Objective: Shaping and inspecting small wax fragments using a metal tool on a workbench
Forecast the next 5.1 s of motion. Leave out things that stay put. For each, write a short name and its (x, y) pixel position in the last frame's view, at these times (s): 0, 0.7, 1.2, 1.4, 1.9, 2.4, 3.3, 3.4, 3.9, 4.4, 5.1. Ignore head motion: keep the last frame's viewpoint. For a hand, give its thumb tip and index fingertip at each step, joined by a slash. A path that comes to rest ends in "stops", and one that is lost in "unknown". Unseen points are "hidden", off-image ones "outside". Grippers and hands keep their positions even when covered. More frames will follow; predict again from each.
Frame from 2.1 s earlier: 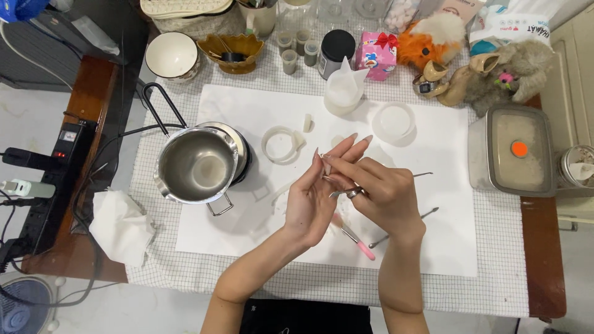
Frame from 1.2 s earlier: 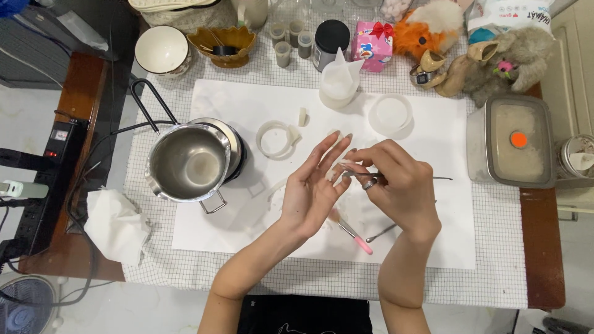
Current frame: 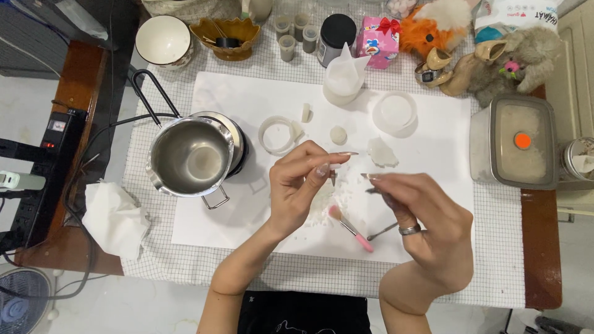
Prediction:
thin metal carving tool: (385, 194) (362, 198) (356, 204) (355, 204) (361, 208) (365, 215) (361, 216) (362, 215) (364, 197) (356, 207) (362, 204)
small white wax fragment: (333, 167) (334, 188) (330, 191) (331, 192) (339, 196) (338, 204) (330, 217) (329, 216) (332, 192) (330, 202) (327, 200)
left hand: (326, 166)/(343, 156) (338, 201)/(337, 179) (333, 204)/(323, 186) (336, 207)/(323, 187) (328, 214)/(330, 190) (330, 219)/(331, 201) (328, 224)/(324, 216) (326, 224)/(322, 215) (329, 200)/(323, 189) (332, 213)/(322, 201) (321, 205)/(318, 204)
right hand: (406, 201)/(376, 184) (354, 198)/(344, 193) (352, 201)/(345, 195) (353, 202)/(347, 197) (359, 204)/(355, 198) (360, 212)/(355, 206) (345, 215)/(338, 214) (344, 213)/(338, 214) (346, 194)/(340, 193) (349, 206)/(343, 201) (343, 202)/(337, 199)

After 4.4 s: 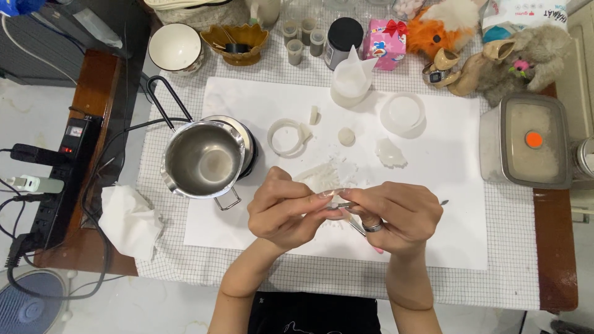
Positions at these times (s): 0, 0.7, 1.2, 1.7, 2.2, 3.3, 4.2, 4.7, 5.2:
thin metal carving tool: (362, 204) (368, 200) (364, 206) (368, 206) (366, 201) (370, 207) (368, 207) (369, 193) (368, 209)
small white wax fragment: (336, 199) (333, 197) (329, 197) (334, 202) (326, 185) (337, 203) (333, 204) (335, 188) (333, 204)
left hand: (338, 210)/(329, 198) (327, 202)/(324, 201) (333, 212)/(323, 193) (336, 208)/(329, 199) (323, 191)/(318, 187) (335, 210)/(328, 199) (331, 209)/(325, 207) (328, 197)/(330, 182) (332, 211)/(328, 199)
right hand: (355, 203)/(350, 198) (350, 199)/(343, 196) (348, 205)/(344, 199) (351, 204)/(349, 204) (344, 189)/(338, 185) (355, 206)/(348, 203) (346, 206)/(342, 205) (351, 190)/(346, 190) (346, 205)/(341, 202)

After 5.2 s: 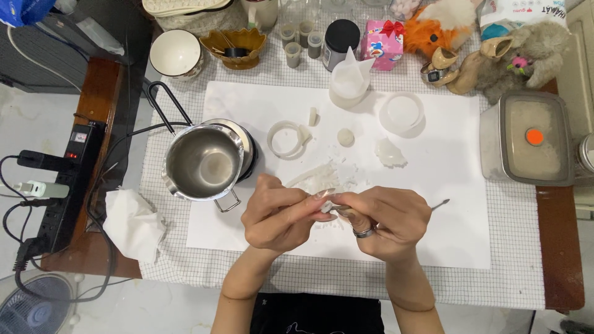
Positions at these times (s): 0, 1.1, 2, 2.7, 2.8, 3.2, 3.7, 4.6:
thin metal carving tool: (362, 208) (358, 207) (392, 192) (397, 190) (398, 189) (391, 197) (377, 207) (363, 196)
small white wax fragment: (328, 204) (322, 199) (317, 182) (334, 169) (335, 169) (344, 187) (338, 200) (326, 189)
left hand: (328, 211)/(323, 199) (322, 203)/(315, 199) (317, 185)/(313, 176) (335, 165)/(333, 162) (337, 170)/(337, 164) (342, 197)/(336, 182) (340, 208)/(328, 195) (333, 196)/(324, 184)
right hand: (340, 205)/(336, 201) (337, 204)/(332, 202) (367, 182)/(366, 176) (368, 177)/(364, 172) (370, 180)/(368, 173) (362, 198)/(360, 182) (385, 194)/(353, 193) (348, 193)/(346, 184)

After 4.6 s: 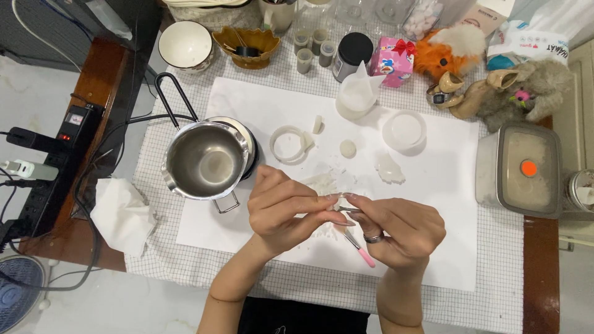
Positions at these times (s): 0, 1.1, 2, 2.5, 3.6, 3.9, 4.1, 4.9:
thin metal carving tool: (371, 213) (368, 220) (385, 183) (398, 186) (395, 203) (397, 204) (399, 207) (393, 200)
small white wax fragment: (338, 204) (335, 206) (327, 162) (337, 169) (373, 184) stops
left hand: (344, 212)/(336, 199) (335, 211)/(330, 207) (333, 160)/(327, 178) (343, 178)/(342, 168) (368, 202)/(375, 179) (360, 199)/(364, 192) (365, 204)/(369, 191) (364, 206)/(368, 188)
right hand: (357, 209)/(354, 199) (351, 209)/(346, 204) (358, 171)/(356, 168) (373, 174)/(373, 167) (363, 191)/(374, 186) (363, 192)/(381, 184) (365, 192)/(382, 188) (362, 191)/(376, 180)

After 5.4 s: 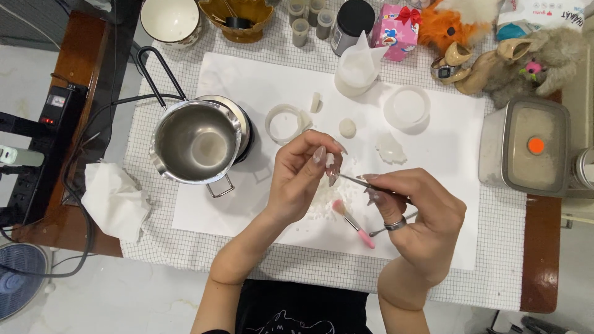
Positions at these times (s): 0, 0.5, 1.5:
thin metal carving tool: (382, 190) (378, 188) (376, 207)
small white wax fragment: (329, 161) (331, 172) (342, 198)
left hand: (323, 153)/(339, 153) (342, 179)/(337, 163) (354, 210)/(337, 196)
right hand: (374, 185)/(372, 182) (370, 180)/(370, 178) (392, 205)/(362, 195)

